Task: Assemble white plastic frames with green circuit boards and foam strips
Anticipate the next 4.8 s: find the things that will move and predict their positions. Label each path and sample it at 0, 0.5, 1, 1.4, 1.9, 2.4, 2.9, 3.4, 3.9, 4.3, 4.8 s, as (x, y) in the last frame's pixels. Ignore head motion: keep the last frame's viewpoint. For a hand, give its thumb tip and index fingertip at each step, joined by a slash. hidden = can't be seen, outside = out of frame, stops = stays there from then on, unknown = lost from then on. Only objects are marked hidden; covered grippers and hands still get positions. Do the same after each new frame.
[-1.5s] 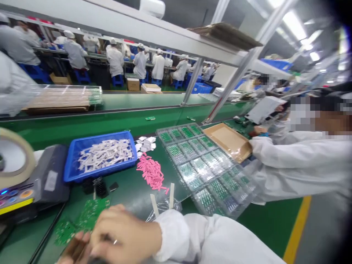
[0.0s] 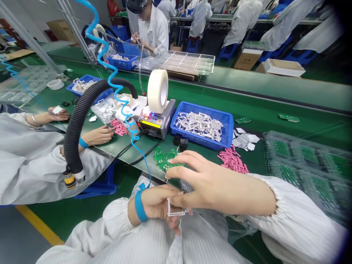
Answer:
white plastic frame: (177, 208) (180, 208) (174, 191) (179, 183) (178, 182) (182, 181) (174, 177) (164, 181) (159, 174) (166, 183) (169, 173)
dark glass display panel: (177, 207) (181, 210) (174, 192) (179, 182) (179, 180) (182, 181) (174, 177) (164, 180) (159, 173) (166, 183) (168, 172)
small white backing sheet: hidden hidden hidden hidden hidden hidden (213, 163) (173, 172) (168, 167) (181, 179) (173, 170)
left hand: (183, 195)/(191, 213) (185, 199)/(193, 215) (177, 177)/(181, 184) (174, 170)/(184, 176) (173, 170)/(182, 170) (180, 172)/(188, 175) (170, 168)/(184, 173) (157, 175)/(170, 177) (154, 167)/(165, 169) (159, 173)/(172, 180) (165, 172)/(172, 165)
right hand: (182, 195)/(176, 199) (183, 201)/(171, 204) (184, 217)/(169, 179) (177, 193)/(176, 174) (168, 185)/(167, 171) (239, 143)/(241, 141) (218, 155)/(209, 152) (175, 168)/(170, 164) (186, 174)/(185, 179) (185, 181)/(173, 173) (181, 173)/(172, 162)

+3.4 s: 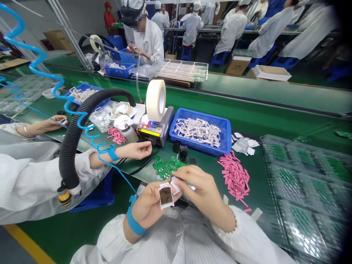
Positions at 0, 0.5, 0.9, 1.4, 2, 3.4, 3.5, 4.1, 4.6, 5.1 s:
white plastic frame: (166, 196) (161, 187) (168, 197) (171, 185) (171, 180) (167, 186) (163, 183) (152, 184) stops
dark glass display panel: (166, 195) (161, 186) (168, 197) (170, 184) hidden hidden hidden hidden hidden hidden
small white backing sheet: (175, 185) (169, 178) (183, 192) (175, 183) (171, 179) (167, 185) (163, 182) (152, 183) stops
left hand: (159, 190)/(173, 190) (155, 180)/(167, 181) (160, 186)/(174, 193) (167, 185)/(174, 176) (167, 176)/(173, 173) (162, 179)/(171, 183) (159, 178)/(168, 181) (150, 181)/(158, 178) (151, 178)/(160, 178) (149, 179)/(158, 175)
right hand: (177, 180)/(172, 176) (188, 185)/(187, 191) (188, 195)/(175, 185) (184, 186)/(174, 174) (209, 166)/(209, 167) (172, 184)/(175, 190) (167, 185)/(168, 189) (160, 188)/(159, 193) (162, 196)/(154, 190) (163, 190)/(161, 188)

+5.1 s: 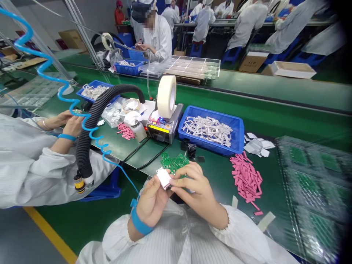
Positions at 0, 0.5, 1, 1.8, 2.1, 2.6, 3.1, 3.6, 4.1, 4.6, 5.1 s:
white plastic frame: (164, 178) (168, 185) (106, 183) (127, 181) (147, 173) (155, 174) (150, 178) (172, 190) (165, 180) hidden hidden
dark glass display panel: hidden hidden (106, 182) (127, 180) (147, 173) (156, 174) hidden hidden hidden hidden hidden
small white backing sheet: (164, 177) hidden hidden hidden hidden hidden hidden (172, 189) (165, 180) hidden hidden
small piece of tape: hidden hidden hidden (145, 162) (149, 180) (159, 180) hidden hidden hidden hidden hidden
green circuit board: hidden hidden hidden hidden hidden hidden hidden hidden (183, 171) (183, 187) (177, 196)
left hand: (159, 174)/(167, 170) (158, 189)/(159, 174) (107, 186)/(107, 176) (124, 182)/(124, 176) (143, 173)/(147, 165) (153, 172)/(155, 163) (151, 175)/(152, 172) (170, 189)/(176, 180) (162, 175)/(168, 171) (170, 181)/(177, 180) (165, 181)/(178, 190)
right hand: (173, 184)/(171, 183) (169, 187)/(169, 181) (159, 147)/(161, 151) (146, 159)/(152, 163) (148, 180)/(150, 184) (162, 166)/(162, 172) (151, 204)/(148, 176) (178, 194)/(172, 195) (187, 169)/(188, 167) (190, 189)/(182, 179) (188, 188)/(171, 183)

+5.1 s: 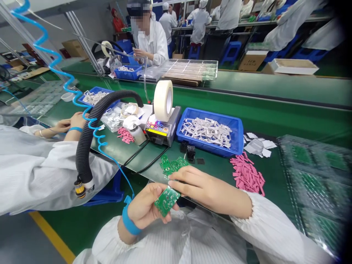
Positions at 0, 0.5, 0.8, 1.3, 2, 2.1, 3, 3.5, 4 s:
green circuit board: (167, 200) (184, 170) (201, 150) (249, 109) (269, 122) stops
white plastic frame: hidden hidden hidden hidden (221, 127) (215, 135) (122, 183) (77, 198) hidden
dark glass display panel: hidden hidden hidden hidden hidden hidden (186, 161) (87, 196) hidden
left hand: (162, 184)/(175, 193) (178, 180)/(183, 174) (189, 168)/(189, 159) (160, 175)/(159, 172) (169, 174)/(171, 171) (171, 172)/(175, 169) (122, 184)/(123, 176) (82, 196)/(75, 192) unknown
right hand: (184, 191)/(167, 186) (184, 180)/(185, 171) (196, 167)/(193, 164) (243, 115)/(246, 112) (217, 126)/(217, 128) (210, 137)/(209, 138) (183, 165)/(180, 158) (81, 204)/(82, 203) (112, 205)/(106, 200)

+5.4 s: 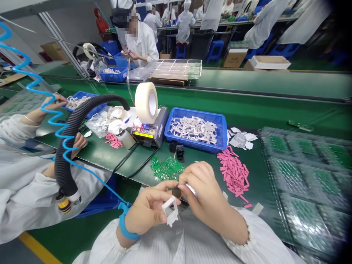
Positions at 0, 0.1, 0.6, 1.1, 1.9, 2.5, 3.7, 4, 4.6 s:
white plastic frame: (171, 210) (170, 204) (160, 195) (150, 205) (163, 226) (164, 221) (157, 201) (165, 199) (168, 196)
dark glass display panel: (177, 193) (176, 188) (168, 185) (166, 194) (167, 201) (168, 197) (175, 192) (167, 197) (168, 195)
clear protective film: (190, 189) (189, 188) (186, 182) (182, 190) (186, 197) (186, 194) (190, 192) (189, 191) (188, 189)
left hand: (168, 218)/(178, 203) (166, 206)/(176, 195) (155, 194)/(166, 188) (144, 201)/(158, 201) (158, 249)/(172, 220) (161, 239)/(172, 214) (153, 198)/(169, 193) (161, 200)/(173, 188) (165, 199)/(175, 188)
right hand: (183, 181)/(182, 190) (184, 182)/(183, 191) (182, 186)/(178, 176) (164, 206)/(164, 187) (174, 189)/(174, 194) (174, 185)/(173, 192) (176, 196)/(175, 183) (172, 203)/(171, 189) (172, 200)/(172, 189)

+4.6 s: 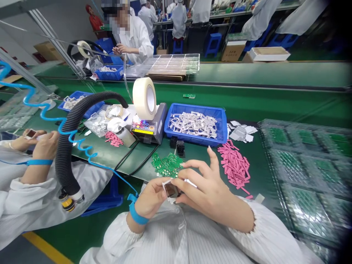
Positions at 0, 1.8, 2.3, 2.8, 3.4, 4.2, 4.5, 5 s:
white plastic frame: (170, 191) hidden hidden (151, 184) (158, 192) (167, 200) (168, 196) (172, 189)
dark glass display panel: (171, 189) hidden hidden (151, 183) (158, 191) (165, 187) (167, 186) (171, 180)
small white backing sheet: hidden hidden hidden (160, 176) (174, 183) (167, 197) (168, 196) (172, 190)
right hand: (175, 194)/(174, 183) (183, 188)/(182, 190) unknown

